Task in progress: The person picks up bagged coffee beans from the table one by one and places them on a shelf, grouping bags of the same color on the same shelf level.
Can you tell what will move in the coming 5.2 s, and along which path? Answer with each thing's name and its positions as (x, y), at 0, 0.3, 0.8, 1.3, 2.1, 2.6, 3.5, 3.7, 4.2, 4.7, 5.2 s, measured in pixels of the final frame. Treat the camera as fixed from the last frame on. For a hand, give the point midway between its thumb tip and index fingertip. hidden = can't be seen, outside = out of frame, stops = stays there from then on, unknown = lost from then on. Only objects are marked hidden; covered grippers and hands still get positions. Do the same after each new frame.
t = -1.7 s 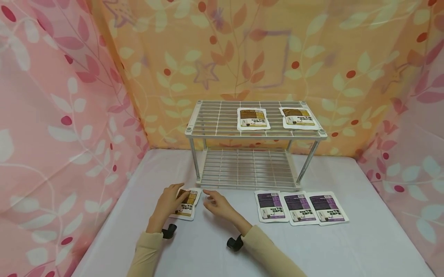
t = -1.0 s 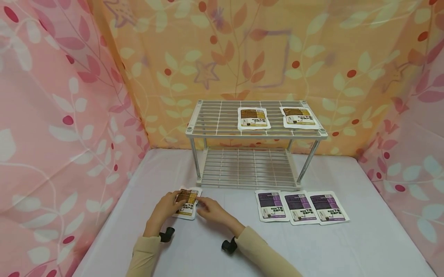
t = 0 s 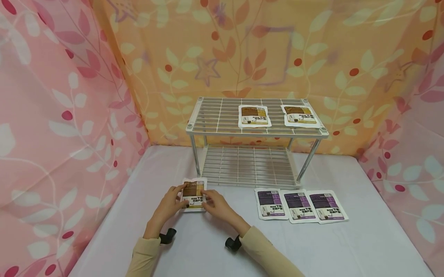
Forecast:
yellow-brown coffee bag: (194, 195) (196, 191) (201, 185) (204, 180) (206, 172) (207, 167) (209, 153) (210, 149) (211, 142) (210, 133) (209, 127)
left hand: (186, 194) (188, 192) (192, 188) (196, 187) (197, 180) (197, 176) (198, 163) (199, 160) (199, 155) (198, 149) (199, 144)
right hand: (200, 198) (203, 195) (208, 191) (212, 187) (215, 181) (217, 175) (221, 162) (222, 159) (224, 151) (222, 146) (219, 143)

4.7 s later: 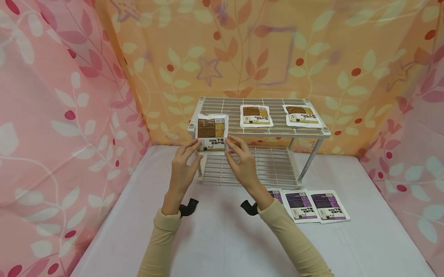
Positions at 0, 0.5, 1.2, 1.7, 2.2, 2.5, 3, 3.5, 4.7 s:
yellow-brown coffee bag: (212, 133) (211, 126) (213, 120) (213, 118) stops
left hand: (200, 149) (201, 143) (202, 134) (203, 129) (209, 128) (212, 129) (216, 134) (222, 143) (241, 169)
right hand: (224, 146) (221, 143) (220, 132) (220, 129) (218, 128) (218, 129) (224, 136) (234, 145) (265, 163)

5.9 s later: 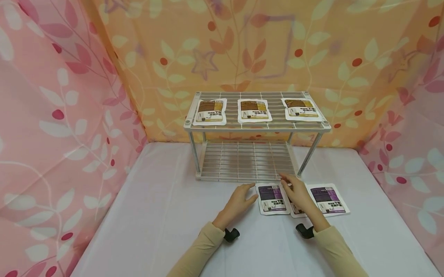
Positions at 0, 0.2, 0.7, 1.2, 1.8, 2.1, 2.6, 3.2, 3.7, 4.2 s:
purple coffee bag: (272, 199) (272, 199) (271, 198) (270, 199) (265, 197) (262, 194) (254, 187) (246, 180) (240, 175) (233, 170)
left hand: (256, 190) (257, 193) (260, 195) (263, 199) (260, 200) (256, 198) (250, 192) (242, 190) (233, 185) (225, 181)
right hand: (281, 178) (283, 181) (283, 186) (280, 190) (274, 194) (271, 192) (263, 188) (254, 187) (248, 183) (240, 179)

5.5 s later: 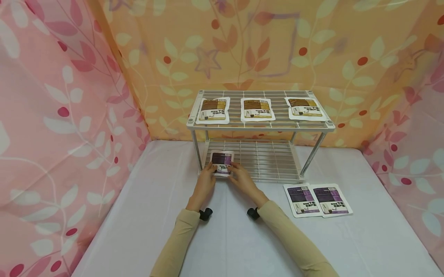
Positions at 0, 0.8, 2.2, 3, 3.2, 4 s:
left hand: (214, 172) (212, 170) (228, 172) (242, 178) (246, 179) (262, 186)
right hand: (227, 173) (223, 172) (238, 171) (256, 172) (262, 174) (279, 178)

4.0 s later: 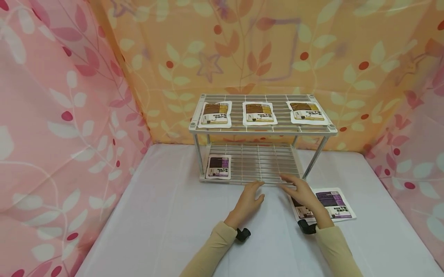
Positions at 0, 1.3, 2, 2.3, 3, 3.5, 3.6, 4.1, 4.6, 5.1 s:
purple coffee bag: (304, 205) (304, 205) (305, 204) (304, 204) (301, 201) (293, 196) (291, 194) (278, 187) (270, 180) (264, 177)
left hand: (264, 190) (288, 200) (293, 204) (293, 205) (293, 204) (286, 201) (284, 199) (271, 192) (263, 188) (256, 185)
right hand: (281, 182) (314, 194) (316, 198) (315, 199) (310, 197) (302, 193) (300, 192) (287, 186) (279, 182) (274, 182)

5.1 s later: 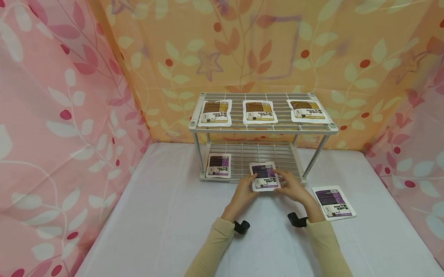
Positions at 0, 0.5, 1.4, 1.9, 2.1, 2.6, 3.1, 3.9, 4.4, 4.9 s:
purple coffee bag: (264, 176) (259, 173) (252, 167) stops
left hand: (257, 184) (250, 182) (247, 174) (249, 175) (251, 177) (264, 180) (278, 189) (299, 201) (312, 207) (321, 212)
right hand: (274, 181) (268, 179) (259, 175) (259, 175) (262, 176) (270, 178) (283, 180) (309, 180) (324, 183) (334, 193)

